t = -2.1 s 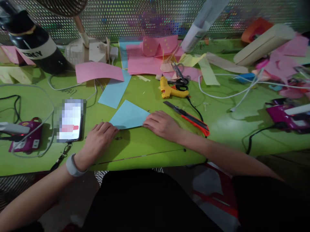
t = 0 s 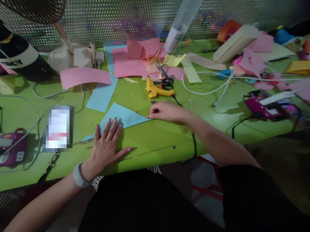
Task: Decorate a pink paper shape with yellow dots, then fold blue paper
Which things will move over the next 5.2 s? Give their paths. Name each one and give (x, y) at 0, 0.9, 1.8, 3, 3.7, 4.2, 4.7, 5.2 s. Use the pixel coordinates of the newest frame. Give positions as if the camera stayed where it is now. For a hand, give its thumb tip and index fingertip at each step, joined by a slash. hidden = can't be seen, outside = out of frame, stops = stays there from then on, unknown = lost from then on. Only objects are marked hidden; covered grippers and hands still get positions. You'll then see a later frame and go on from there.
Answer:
folded blue paper triangle: (119, 117) (119, 117) (116, 115) (116, 123) (116, 122) (118, 121) (120, 119) (120, 119)
right hand: (148, 118)/(153, 119) (150, 119)/(156, 118) (127, 141)/(122, 120) (128, 127)/(137, 127) (127, 132)/(140, 128) (143, 122)/(156, 121) (126, 132)/(137, 130) (124, 132)/(136, 130)

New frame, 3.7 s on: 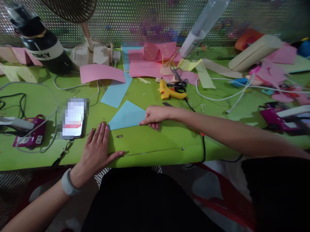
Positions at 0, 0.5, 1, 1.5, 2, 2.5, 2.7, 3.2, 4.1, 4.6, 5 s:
folded blue paper triangle: (128, 117) (131, 116) (132, 114) (132, 114) (130, 118) (129, 117) (128, 118) (134, 103) (129, 107) (127, 108) (127, 107)
left hand: (124, 154)/(110, 124) (124, 152)/(110, 125) (135, 127)/(125, 133) (134, 130)/(123, 133) (106, 132)/(92, 139) (110, 134)/(97, 144) (111, 141)/(100, 147) (121, 128)/(120, 127) (125, 114)/(125, 116) (121, 111)/(121, 116) (120, 110)/(121, 114)
right hand: (137, 128)/(150, 126) (154, 119)/(168, 120) (136, 127)/(147, 127) (135, 128)/(147, 126) (135, 128)/(147, 127) (127, 112)/(126, 101) (126, 113)/(121, 101) (139, 94)/(140, 91) (141, 108)/(143, 110) (145, 105)/(145, 112) (145, 115)/(139, 105)

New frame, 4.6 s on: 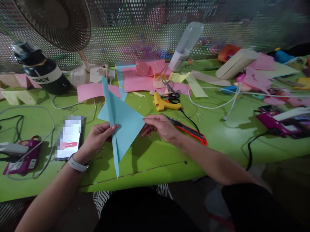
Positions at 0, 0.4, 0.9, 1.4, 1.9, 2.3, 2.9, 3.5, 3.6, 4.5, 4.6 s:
folded blue paper triangle: (124, 124) (123, 124) (125, 129) (126, 130) (127, 132) (129, 133) (128, 132) (128, 130) stops
left hand: (118, 127)/(119, 132) (117, 127)/(119, 131) (119, 130)/(119, 134) (121, 131)/(118, 136) (121, 132)/(122, 135) (122, 135)/(120, 139) (121, 134)/(118, 139) stops
right hand: (142, 120)/(142, 127) (143, 131)/(136, 121) (143, 133)/(136, 128) (144, 132)/(137, 129) (146, 133)/(142, 128) (148, 131)/(144, 125) (147, 130)/(145, 126) (147, 129)/(145, 125) (147, 129)/(145, 125) (147, 126)/(146, 121) (147, 126)/(146, 122)

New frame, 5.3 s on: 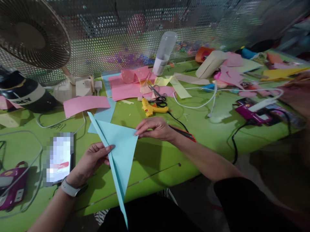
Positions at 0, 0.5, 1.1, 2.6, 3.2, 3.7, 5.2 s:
folded blue paper triangle: (120, 144) (121, 143) (121, 144) (113, 144) (110, 139) (108, 129) (127, 153)
left hand: (113, 148)/(112, 153) (114, 148)/(111, 155) (114, 148)/(112, 154) (134, 140)/(135, 131) (119, 142)/(125, 132) (109, 144)/(113, 140) (123, 169)/(125, 151)
right hand: (139, 140)/(137, 136) (137, 137)/(135, 125) (137, 137)/(135, 127) (134, 138)/(138, 129) (133, 137)/(137, 130) (133, 138)/(137, 131) (149, 126)/(147, 126)

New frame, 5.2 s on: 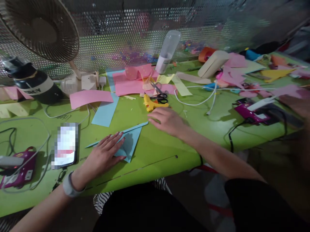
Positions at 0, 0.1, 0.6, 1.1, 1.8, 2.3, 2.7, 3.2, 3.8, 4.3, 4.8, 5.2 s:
left hand: (123, 157)/(126, 141) (119, 157)/(124, 141) (116, 153)/(121, 143) (117, 154)/(122, 147) (116, 155)/(121, 149) (118, 155)/(122, 148) (115, 153)/(118, 147) (113, 152)/(117, 145) (111, 148)/(116, 143) (111, 148)/(115, 142) (118, 144)/(124, 139) (130, 138)/(134, 133)
right hand: (149, 119)/(147, 119) (160, 112)/(158, 111) (167, 96)/(166, 97) (167, 112)/(167, 112) (172, 100)/(171, 100) (160, 106)/(160, 106) (150, 124)/(149, 122) (147, 130)/(146, 129) (164, 97)/(162, 96) (164, 101)/(161, 96) (164, 102)/(159, 99) (169, 97)/(163, 94)

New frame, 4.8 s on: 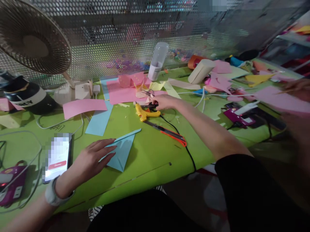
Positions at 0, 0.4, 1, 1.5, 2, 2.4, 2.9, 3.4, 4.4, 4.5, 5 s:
folded blue paper triangle: (120, 151) (120, 151) (120, 152) (118, 146) (119, 147) (116, 138) (118, 140) (119, 142) stops
black-handled scissors: (152, 100) (154, 100) (154, 144) (148, 165) (153, 161) (155, 162) (151, 162) (149, 161) stops
left hand: (112, 155)/(118, 149) (123, 148)/(127, 143) (105, 150)/(108, 146) (105, 149)/(105, 144) (111, 150)/(111, 143) (106, 148)/(107, 138) (108, 148)/(109, 139) (110, 150)/(111, 141) stops
right hand: (157, 109)/(153, 106) (162, 104)/(156, 101) (160, 152)/(156, 144) (153, 169)/(155, 164) (158, 166)/(161, 164) (160, 170)/(162, 167) (155, 170)/(158, 167) (153, 170)/(156, 166) (150, 168)/(156, 166) stops

